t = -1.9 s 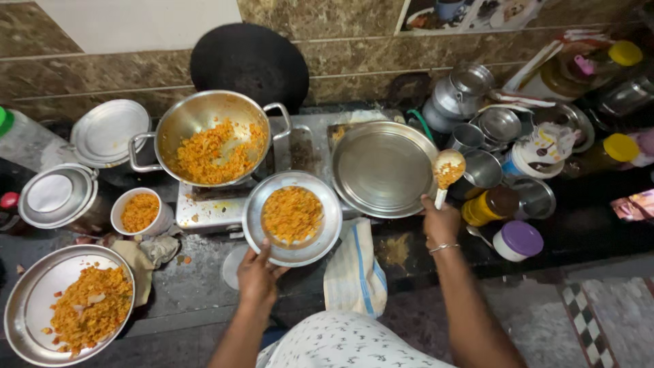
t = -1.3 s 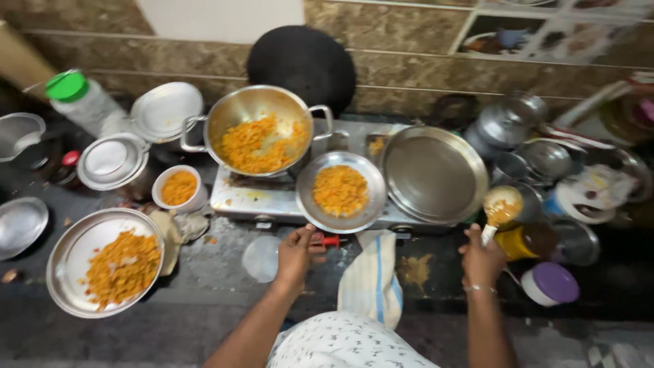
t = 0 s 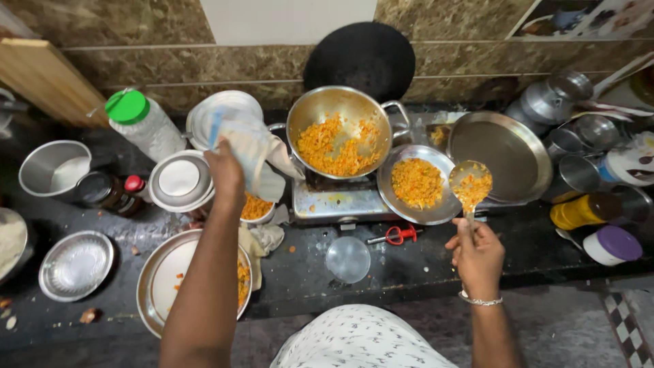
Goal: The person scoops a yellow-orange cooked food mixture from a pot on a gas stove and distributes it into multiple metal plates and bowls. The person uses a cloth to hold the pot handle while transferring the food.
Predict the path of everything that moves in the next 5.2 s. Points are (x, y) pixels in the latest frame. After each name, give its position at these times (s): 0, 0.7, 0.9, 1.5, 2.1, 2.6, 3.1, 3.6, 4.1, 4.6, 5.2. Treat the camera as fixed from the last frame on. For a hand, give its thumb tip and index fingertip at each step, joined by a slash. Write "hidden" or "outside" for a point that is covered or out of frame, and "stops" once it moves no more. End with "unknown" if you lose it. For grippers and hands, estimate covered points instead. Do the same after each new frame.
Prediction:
two-handled steel pot: (338, 132) (338, 132) (338, 132) (338, 132) (338, 132) (347, 133) (362, 123) (357, 122) (353, 124) (346, 120) (340, 111)
steel serving spoon: (470, 192) (478, 187) (480, 185) (475, 187) (483, 188) (469, 188) (456, 150) (382, 132) (374, 114) (369, 94) (358, 104)
white cloth with blue stripes: (251, 153) (249, 153) (231, 135) (253, 145) (273, 158) (275, 159) (288, 141) (289, 137) (286, 142) (279, 144) (274, 136)
left hand: (225, 138)/(219, 145) (233, 134)/(199, 133) (235, 137)/(189, 135) (244, 124)/(253, 134) (261, 136)/(282, 141) (288, 147)/(279, 152) (305, 136)/(286, 130) (303, 137)/(284, 136) (300, 143)/(286, 141) (293, 147)/(280, 143) (290, 140)/(277, 135)
right hand: (463, 222)/(454, 223) (474, 217)/(465, 221) (476, 212)/(468, 216) (472, 215)/(465, 217) (481, 215)/(471, 218) (467, 216)/(460, 217) (473, 175)/(476, 166) (415, 138)/(399, 133) (401, 134)/(392, 123) (384, 119)/(376, 113) (389, 118)/(382, 113)

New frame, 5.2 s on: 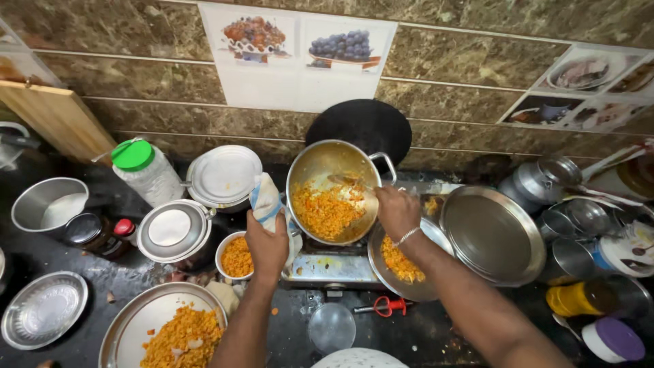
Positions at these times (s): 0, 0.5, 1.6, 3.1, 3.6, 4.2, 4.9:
two-handled steel pot: (334, 192) (335, 199) (336, 200) (336, 199) (341, 204) stops
steel serving spoon: (353, 184) (348, 183) (362, 199) (319, 213) (329, 221) (327, 230) (333, 228)
right hand: (381, 200)/(375, 194) (369, 198)/(373, 195) (397, 208)/(390, 204) (352, 220)/(341, 215) (350, 234)/(342, 225) (356, 249)/(349, 237) (368, 249)/(356, 239)

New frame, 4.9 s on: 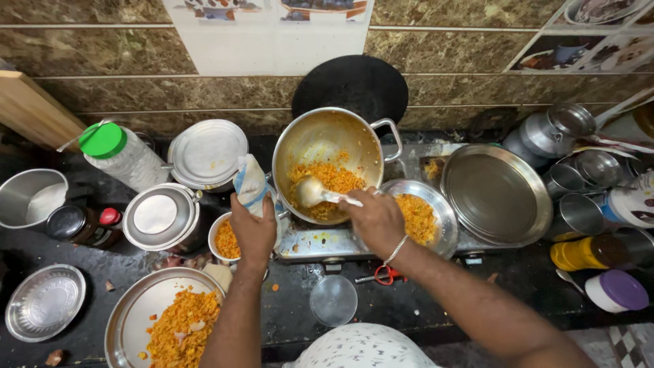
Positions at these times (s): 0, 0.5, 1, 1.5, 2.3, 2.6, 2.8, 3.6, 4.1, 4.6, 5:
steel serving spoon: (321, 194) (327, 196) (334, 206) (334, 211) (351, 198) (354, 203) (359, 170) (361, 150) (363, 143) (338, 179) (352, 154)
right hand: (359, 213)/(346, 203) (358, 213)/(346, 203) (357, 218)/(355, 213) (359, 217)/(360, 213) (375, 206)/(372, 202) (382, 203)/(379, 199) (389, 179)/(381, 175) (396, 171)/(384, 162) (389, 165)/(381, 160) (371, 177)/(366, 173) (369, 168)/(370, 163)

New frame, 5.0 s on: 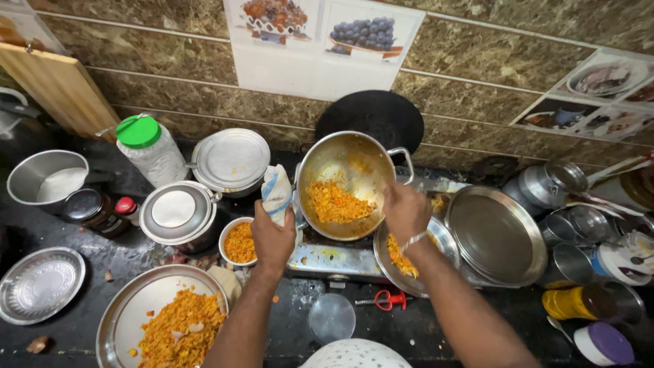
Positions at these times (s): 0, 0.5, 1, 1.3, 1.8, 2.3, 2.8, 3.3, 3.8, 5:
steel serving spoon: (368, 174) (350, 179) (358, 156) (354, 177) (340, 179) (386, 181) (334, 194) (365, 187) (435, 232) (428, 218)
right hand: (383, 188)/(384, 185) (378, 187)/(376, 185) (369, 180)/(371, 179) (371, 190)/(364, 186) (364, 192)/(357, 188) (405, 196)/(400, 190) (350, 203)/(349, 200) (389, 203)/(388, 198) (457, 254)/(455, 250) (444, 243)/(445, 238)

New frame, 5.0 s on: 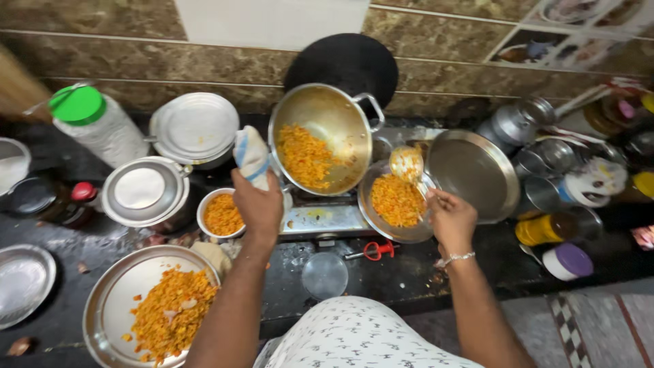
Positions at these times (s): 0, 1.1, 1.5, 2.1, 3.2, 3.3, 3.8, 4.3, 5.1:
two-handled steel pot: (320, 139) (323, 142) (332, 142) (329, 141) (316, 123) stops
steel serving spoon: (411, 171) (334, 154) (331, 178) (326, 142) (350, 128) (354, 131) (391, 146) (423, 191) (429, 190)
white cloth with blue stripes: (253, 159) (254, 162) (272, 155) (262, 157) (238, 176) (238, 182) (229, 212) (92, 293) (137, 257)
left hand: (271, 169)/(252, 167) (270, 172)/(255, 170) (287, 169)/(271, 164) (279, 167)/(264, 165) (243, 170)/(235, 174) (243, 175)/(234, 172) (218, 198)/(222, 195) (66, 308)/(86, 278) (124, 256)/(132, 235)
right hand: (427, 193)/(428, 188) (363, 159)/(358, 156) (349, 187)/(351, 183) (353, 160)/(347, 153) (380, 154)/(376, 148) (383, 156)/(378, 148) (418, 172)/(414, 166) (441, 210)/(441, 207) (449, 214)/(448, 204)

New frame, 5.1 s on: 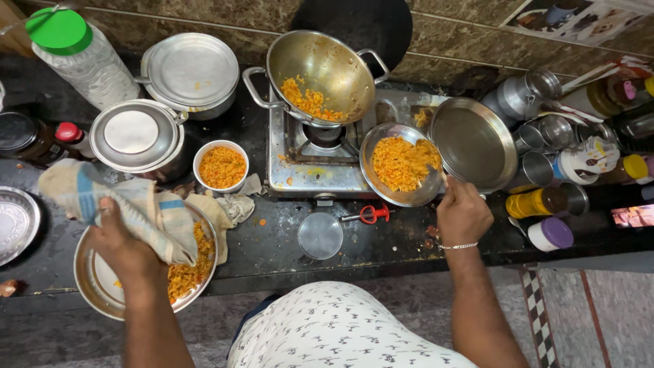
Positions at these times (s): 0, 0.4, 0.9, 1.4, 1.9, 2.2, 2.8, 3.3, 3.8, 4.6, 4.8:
two-handled steel pot: (321, 78) (321, 78) (320, 82) (322, 84) (314, 92) (311, 91) (323, 92) (330, 98) stops
steel serving spoon: (432, 160) (437, 155) (390, 105) (349, 104) (320, 78) (315, 116) (344, 66) (337, 109) (354, 89) (352, 111) (356, 100)
white cloth with blue stripes: (123, 208) (195, 165) (243, 77) (245, 79) (239, 100) (235, 103) (246, 104) (256, 103) stops
left hand: (108, 205)/(116, 184) (170, 142)/(191, 141) (267, 76)/(233, 87) (249, 73)/(239, 81) (252, 104)/(237, 91) (249, 105)/(233, 92) (264, 110)/(248, 94) (271, 112)/(256, 96) (270, 113)/(257, 101) stops
right hand: (450, 186)/(450, 176) (450, 181)/(451, 175) (409, 129)/(412, 120) (370, 112)/(369, 110) (343, 89)/(339, 85) (342, 127)/(333, 122) (362, 92)/(358, 88) (360, 114)/(357, 109) (366, 115)/(366, 114) (374, 128)/(371, 129) (378, 129)/(374, 125)

